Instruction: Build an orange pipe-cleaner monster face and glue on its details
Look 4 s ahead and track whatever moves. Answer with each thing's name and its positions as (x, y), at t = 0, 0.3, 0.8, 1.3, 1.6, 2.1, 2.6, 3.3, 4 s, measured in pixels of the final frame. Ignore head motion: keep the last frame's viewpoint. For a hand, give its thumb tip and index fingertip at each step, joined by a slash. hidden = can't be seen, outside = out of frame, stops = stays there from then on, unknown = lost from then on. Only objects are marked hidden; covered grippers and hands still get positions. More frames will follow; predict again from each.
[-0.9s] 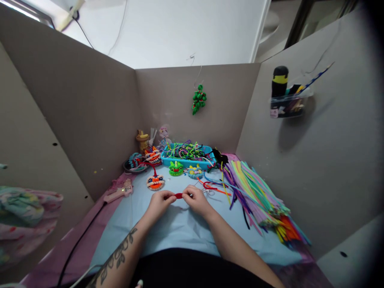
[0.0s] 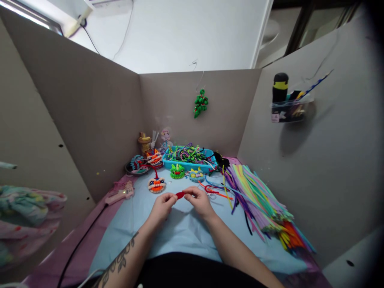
small red pipe-cleaner piece: (180, 195) (182, 197) (180, 195) (181, 193) (183, 193) (182, 195) (173, 197) (172, 199) (174, 193)
left hand: (179, 196)/(176, 201) (181, 198)/(179, 204) (180, 197)/(177, 202) (179, 196)/(178, 200) (181, 197)/(181, 201) (179, 203)/(178, 206) (172, 199)/(172, 202) stops
right hand: (185, 195)/(183, 192) (186, 195)/(184, 195) (186, 194)/(183, 191) (181, 198)/(180, 195) (182, 195)/(185, 201) (184, 199)/(183, 203) (174, 201)/(174, 203) (173, 197)/(172, 200) (174, 196)/(175, 199)

